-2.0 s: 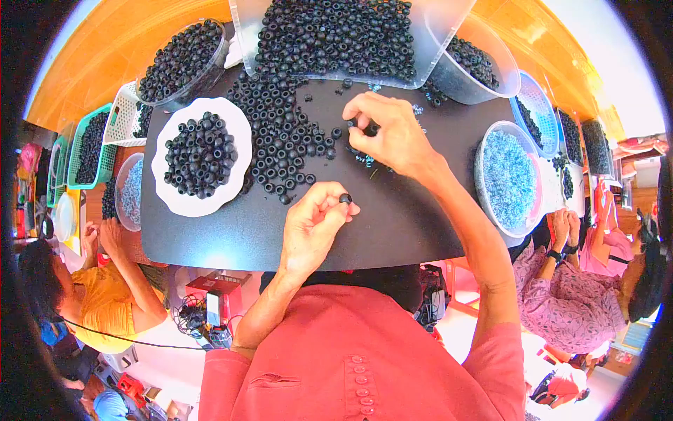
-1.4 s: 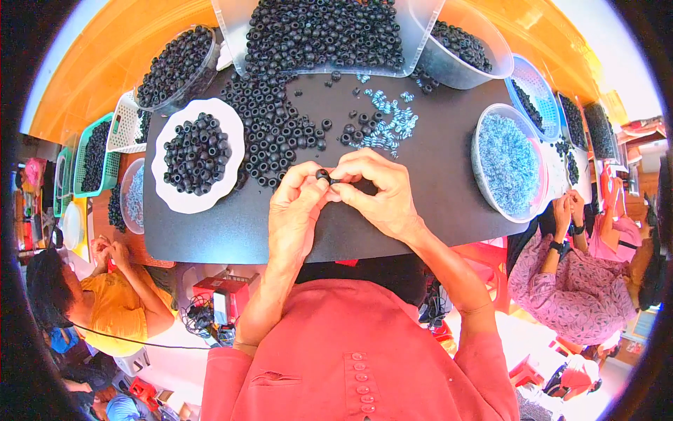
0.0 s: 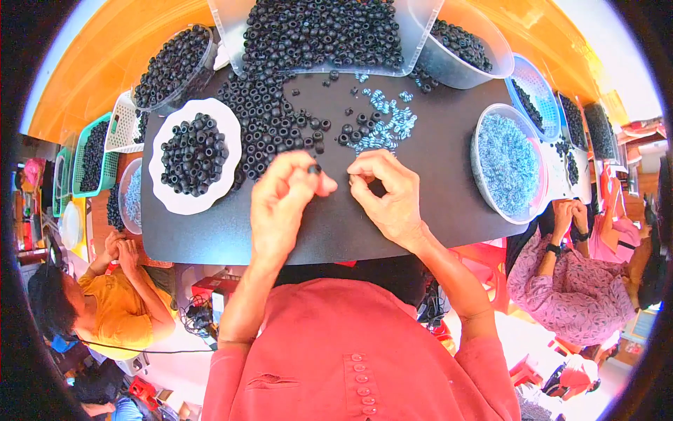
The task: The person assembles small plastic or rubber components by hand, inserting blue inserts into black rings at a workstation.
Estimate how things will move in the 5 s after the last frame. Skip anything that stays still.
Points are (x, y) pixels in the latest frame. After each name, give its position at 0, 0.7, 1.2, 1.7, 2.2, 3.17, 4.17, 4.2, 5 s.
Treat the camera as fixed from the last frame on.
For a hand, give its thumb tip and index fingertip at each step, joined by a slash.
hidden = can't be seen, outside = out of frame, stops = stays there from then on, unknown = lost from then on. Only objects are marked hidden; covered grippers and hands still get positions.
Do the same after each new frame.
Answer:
black rubber ring: (314, 168) (333, 192) (335, 192) (335, 192) (329, 188) stops
small blue insert: hidden (348, 147) (343, 190) hidden hidden hidden hidden hidden hidden
left hand: (311, 175)/(314, 165) (330, 195)/(334, 188) (334, 197)/(338, 188) (333, 197)/(339, 189) (322, 194)/(332, 188) (330, 195)/(336, 184) (323, 194)/(335, 184) (323, 194)/(334, 184) (320, 190)/(329, 180)
right hand: (357, 177)/(355, 169) (356, 151)/(354, 141) (351, 196)/(352, 190) (346, 201)/(343, 192) (337, 166)/(330, 154) (348, 189)/(338, 183) (338, 199)/(332, 177) (338, 199)/(332, 176) (334, 193)/(329, 175)

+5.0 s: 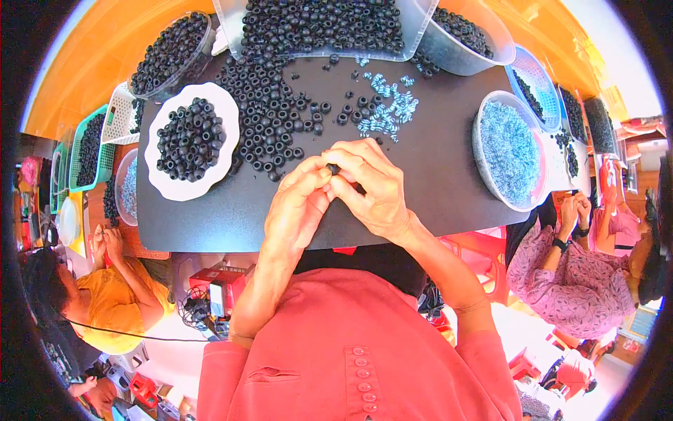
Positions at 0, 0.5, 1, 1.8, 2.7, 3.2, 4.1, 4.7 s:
left hand: (322, 172)/(331, 163) (328, 166)/(339, 158) (325, 171)/(340, 165) (328, 180)/(343, 187) (324, 172)/(343, 175) (331, 179)/(344, 183) (325, 172)/(346, 171) (328, 175)/(346, 181)
right hand: (336, 177)/(331, 157) (343, 172)/(334, 151) (342, 172)/(334, 148) (343, 173)/(356, 178) (354, 165)/(348, 162) (345, 178)/(344, 174) (345, 176)/(338, 160) (345, 181)/(343, 172)

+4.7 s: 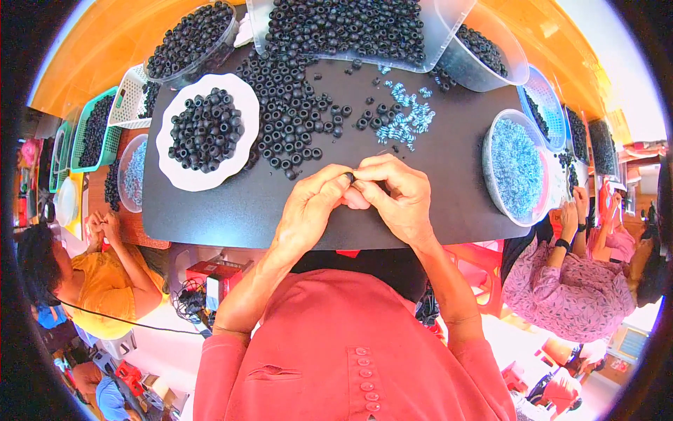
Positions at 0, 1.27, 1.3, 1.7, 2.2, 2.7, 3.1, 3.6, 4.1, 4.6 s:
black rubber ring: (349, 177) (366, 176) (366, 177) (370, 170) (374, 166) (362, 173) (364, 176) (375, 170) (361, 170) (359, 178)
left hand: (343, 179)/(359, 186) (352, 178)/(370, 175) (352, 178)/(371, 174) (358, 173)/(374, 176) (359, 165)/(378, 171) (346, 171)/(363, 173) (384, 169)/(390, 159) (339, 148)/(361, 141) (356, 177)/(367, 171) (352, 177)/(367, 178)
right hand: (359, 186)/(359, 176) (368, 181)/(367, 162) (368, 181)/(367, 163) (371, 177)/(370, 154) (373, 172)/(376, 151) (362, 182)/(367, 157) (367, 180)/(368, 174) (370, 177)/(377, 152) (374, 178)/(374, 160) (359, 190)/(361, 168)

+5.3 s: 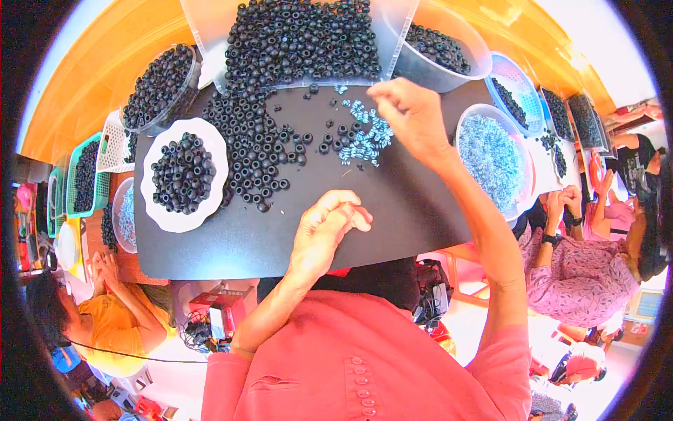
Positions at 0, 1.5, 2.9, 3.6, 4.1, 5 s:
left hand: (346, 206)/(360, 201) (351, 210)/(364, 205) (313, 203)/(323, 195) (324, 204)/(329, 193) stops
right hand: (381, 101)/(376, 95) (336, 97)/(330, 92) (331, 104)/(328, 93) (333, 194)/(325, 188) (335, 192)/(326, 189) (328, 172)/(321, 171)

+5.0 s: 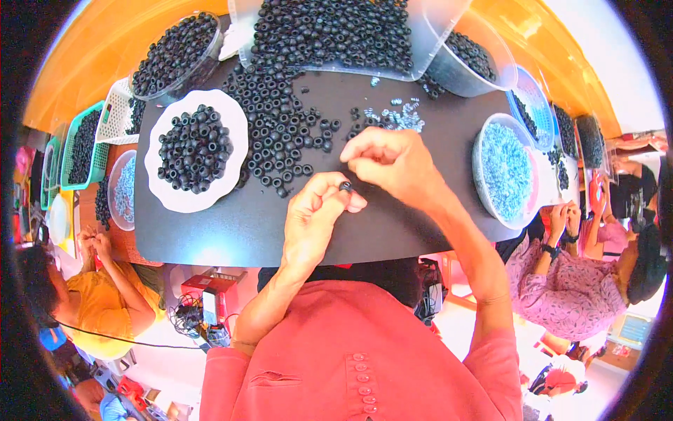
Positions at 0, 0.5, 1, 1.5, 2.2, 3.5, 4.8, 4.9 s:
left hand: (345, 192)/(351, 184) (350, 196)/(355, 186) (348, 192)/(355, 181) (339, 193)/(350, 177) (331, 184)/(348, 178) stops
right hand: (354, 163)/(347, 161) (364, 188)/(360, 182) (359, 187)/(353, 177) (350, 199)/(347, 176) (349, 193)/(351, 172) (391, 89)/(389, 84) (346, 136)/(343, 121) (342, 138)/(339, 123)

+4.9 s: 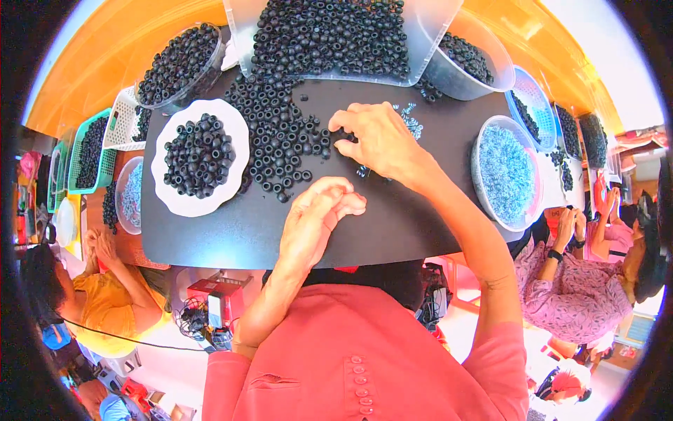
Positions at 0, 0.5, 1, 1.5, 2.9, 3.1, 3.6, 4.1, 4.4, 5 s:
black rubber ring: hidden (326, 137) (344, 189) (343, 187) (349, 193) (354, 194) (346, 189) (347, 187) (348, 188) (354, 190)
left hand: (334, 190)/(350, 188) (333, 189)/(347, 186) (330, 183)/(344, 177) (333, 189)/(342, 178) (344, 193)/(359, 187) (349, 197)/(362, 195) (340, 193)/(355, 190) (340, 192)/(353, 185) (343, 191)/(356, 186) (351, 194)/(361, 185)
right hand: (342, 144)/(339, 129) (333, 146)/(335, 133) (353, 192)/(346, 179) (352, 194)/(353, 184) (361, 194)/(351, 186) (360, 147)/(352, 137) (348, 132)/(339, 123) (359, 189)/(353, 184) (363, 189)/(353, 181) (363, 191)/(359, 183)

